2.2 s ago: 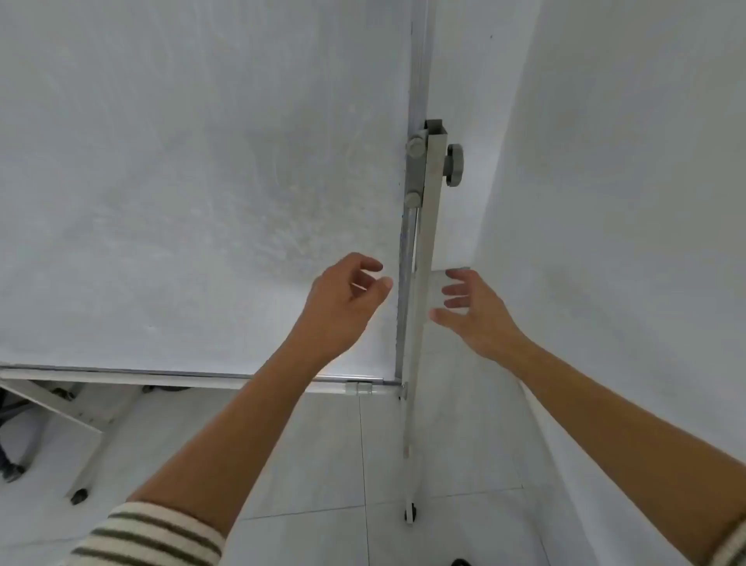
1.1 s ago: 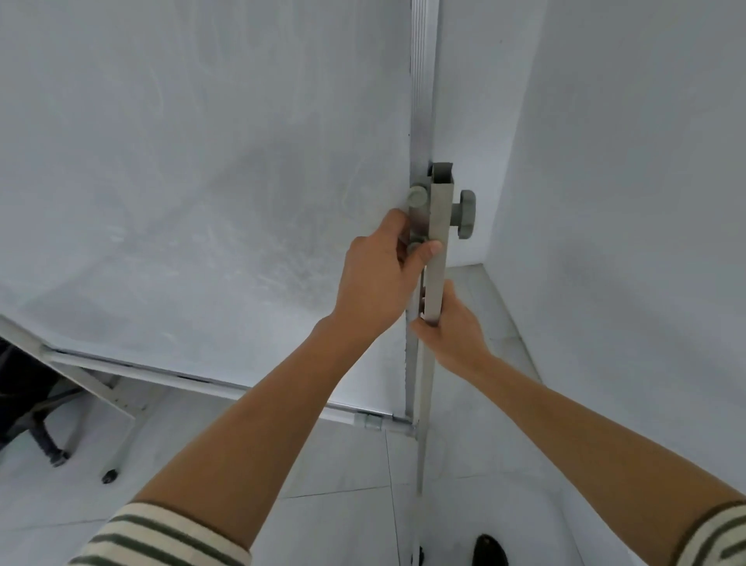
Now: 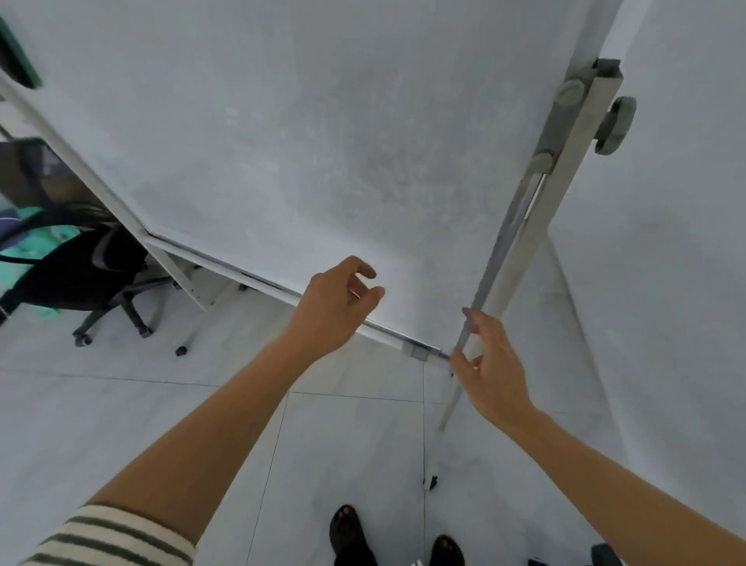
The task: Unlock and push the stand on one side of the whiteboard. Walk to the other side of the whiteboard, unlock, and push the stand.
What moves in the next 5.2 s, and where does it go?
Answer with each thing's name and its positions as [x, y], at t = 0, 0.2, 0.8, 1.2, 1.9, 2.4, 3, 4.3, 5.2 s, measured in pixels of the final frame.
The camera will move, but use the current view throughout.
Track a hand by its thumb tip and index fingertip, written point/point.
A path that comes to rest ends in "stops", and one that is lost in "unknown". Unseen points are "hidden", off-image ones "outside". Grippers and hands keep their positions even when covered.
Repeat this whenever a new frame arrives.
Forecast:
whiteboard on wheeled stand: [326, 158] [326, 158] [326, 158] [326, 158] [326, 158] [52, 82] outside outside outside
left hand: [384, 287]/[375, 279] [279, 333]/[276, 327] [5, 336]/[2, 335] outside outside [4, 84]/[20, 82] outside outside outside
right hand: [453, 350]/[463, 311] [376, 349]/[372, 338] [166, 296]/[160, 289] [120, 226]/[117, 222] [34, 140]/[53, 138] [31, 132]/[42, 145] outside outside outside

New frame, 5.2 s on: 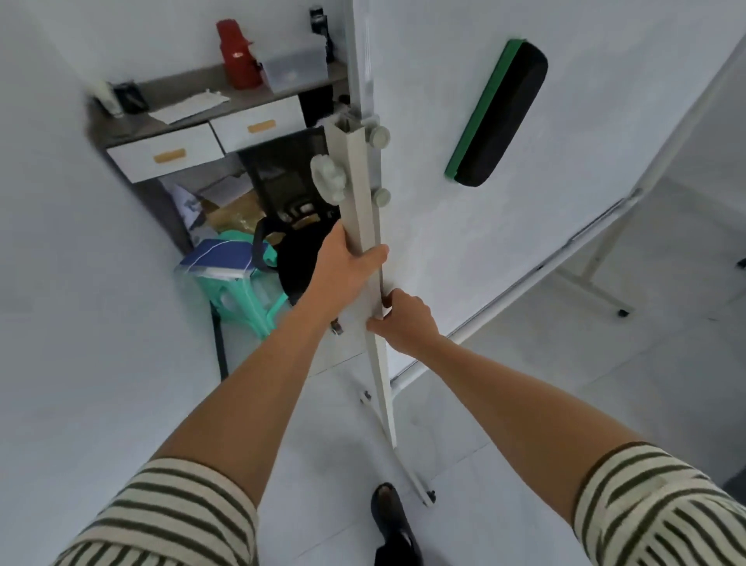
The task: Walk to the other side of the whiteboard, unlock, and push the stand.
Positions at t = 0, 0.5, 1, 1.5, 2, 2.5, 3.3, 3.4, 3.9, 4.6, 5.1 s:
whiteboard on wheeled stand: [513, 152] [386, 270] outside hidden hidden hidden hidden hidden hidden hidden hidden
left hand: [387, 247]/[366, 230] [223, 420]/[205, 400] outside unknown
right hand: [367, 323]/[381, 306] [235, 497]/[263, 459] outside outside unknown

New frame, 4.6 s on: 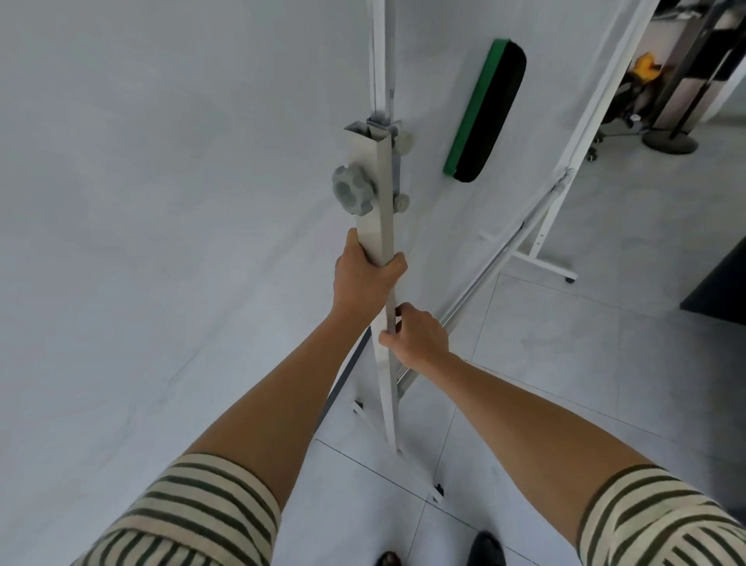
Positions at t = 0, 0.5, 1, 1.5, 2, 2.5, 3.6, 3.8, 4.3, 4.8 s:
whiteboard on wheeled stand: [490, 146] [446, 223] [417, 327] outside outside hidden hidden hidden hidden hidden
left hand: [402, 254]/[375, 243] [341, 449]/[308, 427] outside unknown
right hand: [380, 331]/[394, 320] [339, 516]/[355, 494] outside outside unknown

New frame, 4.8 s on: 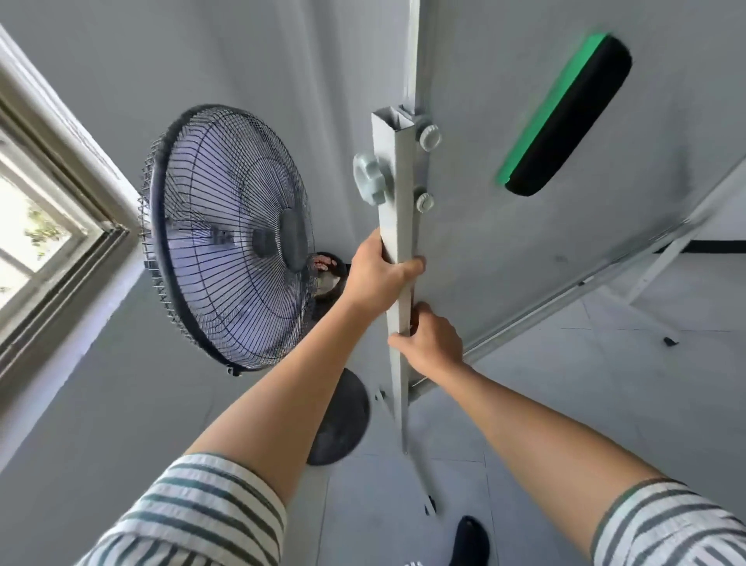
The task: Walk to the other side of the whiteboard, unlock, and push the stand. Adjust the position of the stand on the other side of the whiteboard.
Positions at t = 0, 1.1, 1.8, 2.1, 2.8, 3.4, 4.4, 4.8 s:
whiteboard on wheeled stand: [559, 158] outside hidden hidden hidden [352, 280] stops
left hand: [421, 263]/[405, 254] outside unknown
right hand: [395, 337]/[411, 326] outside outside outside unknown

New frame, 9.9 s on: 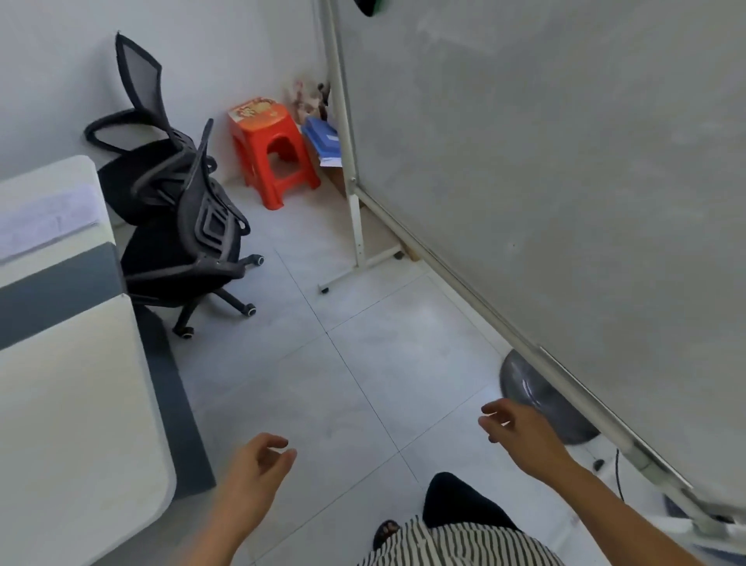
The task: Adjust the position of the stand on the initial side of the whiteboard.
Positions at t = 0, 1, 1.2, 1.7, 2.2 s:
whiteboard on wheeled stand: [559, 198] [559, 198] [559, 198] outside outside
left hand: [295, 453]/[292, 451] [299, 72]/[298, 74] [322, 29]/[318, 8] [339, 2]/outside outside
right hand: [482, 421]/[482, 414] [379, 128]/[389, 122] [370, 107]/[391, 115] [374, 83]/[377, 95] [379, 85]/[382, 98]

